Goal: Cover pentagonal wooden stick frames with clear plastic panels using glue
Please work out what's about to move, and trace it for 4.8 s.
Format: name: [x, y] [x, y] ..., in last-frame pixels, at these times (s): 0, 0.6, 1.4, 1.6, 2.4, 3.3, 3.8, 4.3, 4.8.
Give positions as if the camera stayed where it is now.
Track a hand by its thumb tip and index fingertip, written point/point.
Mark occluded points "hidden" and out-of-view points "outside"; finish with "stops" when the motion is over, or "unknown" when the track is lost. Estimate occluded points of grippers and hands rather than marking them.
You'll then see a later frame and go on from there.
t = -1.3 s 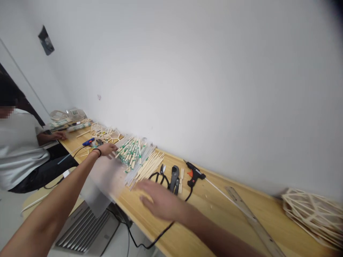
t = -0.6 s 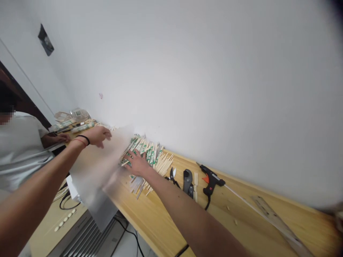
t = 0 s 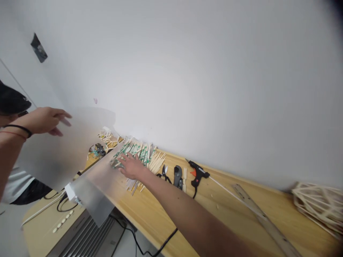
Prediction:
translucent plastic sheet: [65, 146] [137, 183] [197, 226] [195, 225] [197, 229] stops
left hand: [58, 122]/[70, 120] [143, 140]/[140, 138] [198, 193]/[189, 190] [196, 194]/[188, 191] [200, 195]/[187, 191] [196, 191]/[186, 188] stops
right hand: [118, 170]/[117, 159] outside unknown

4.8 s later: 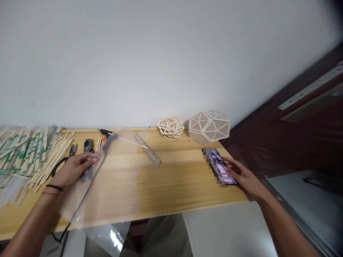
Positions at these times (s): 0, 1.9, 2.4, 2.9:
translucent plastic sheet: [105, 188] [104, 187] [67, 191] [28, 214]
left hand: [97, 160]/[97, 160] [97, 160]/[97, 160] [54, 169]/[62, 163] [2, 202]/[17, 190]
right hand: [222, 166]/[220, 158] [226, 161]/[222, 158] [226, 155]/[223, 153] [152, 167]/[148, 168]

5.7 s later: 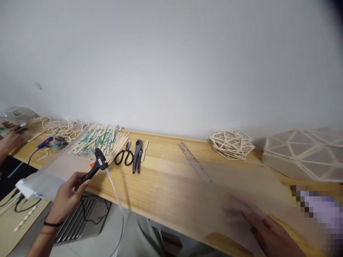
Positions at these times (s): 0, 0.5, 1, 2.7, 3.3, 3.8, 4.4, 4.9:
black hot glue gun with orange trigger: [98, 163] [136, 128] [135, 134] stops
left hand: [90, 178]/[88, 176] [133, 138]/[130, 140] [135, 140]/[131, 138] [130, 135]/[127, 131] [126, 136]/[124, 133] [126, 152]/[123, 152] [118, 150]/[117, 152] [167, 217]/[175, 196]

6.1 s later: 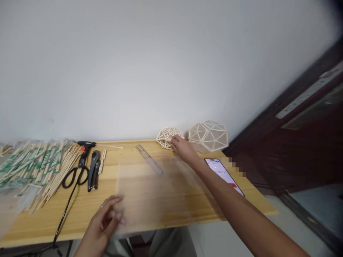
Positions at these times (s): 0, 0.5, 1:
translucent plastic sheet: [154, 196] [124, 191] [121, 193]
pentagonal stick frame with spokes: [167, 136] [169, 147] [158, 177]
left hand: [120, 212]/[122, 200] [84, 205]/[87, 190] [80, 205]/[82, 193]
right hand: [173, 144]/[170, 145] [177, 158]/[174, 161] [166, 183]/[164, 186]

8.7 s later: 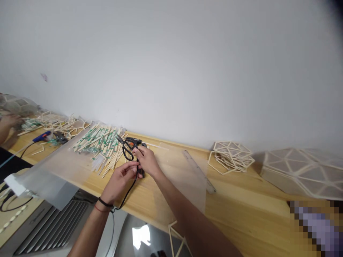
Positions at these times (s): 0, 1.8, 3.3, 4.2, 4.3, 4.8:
translucent plastic sheet: [171, 200] [171, 200] [173, 204] [178, 206] stops
pentagonal stick frame with spokes: [183, 241] [183, 241] [174, 248] [171, 255] stops
black-handled scissors: [127, 148] outside outside outside outside outside
left hand: [139, 167]/[141, 165] outside [169, 245]/[177, 255] outside outside outside
right hand: [133, 148]/[132, 153] outside outside outside outside outside

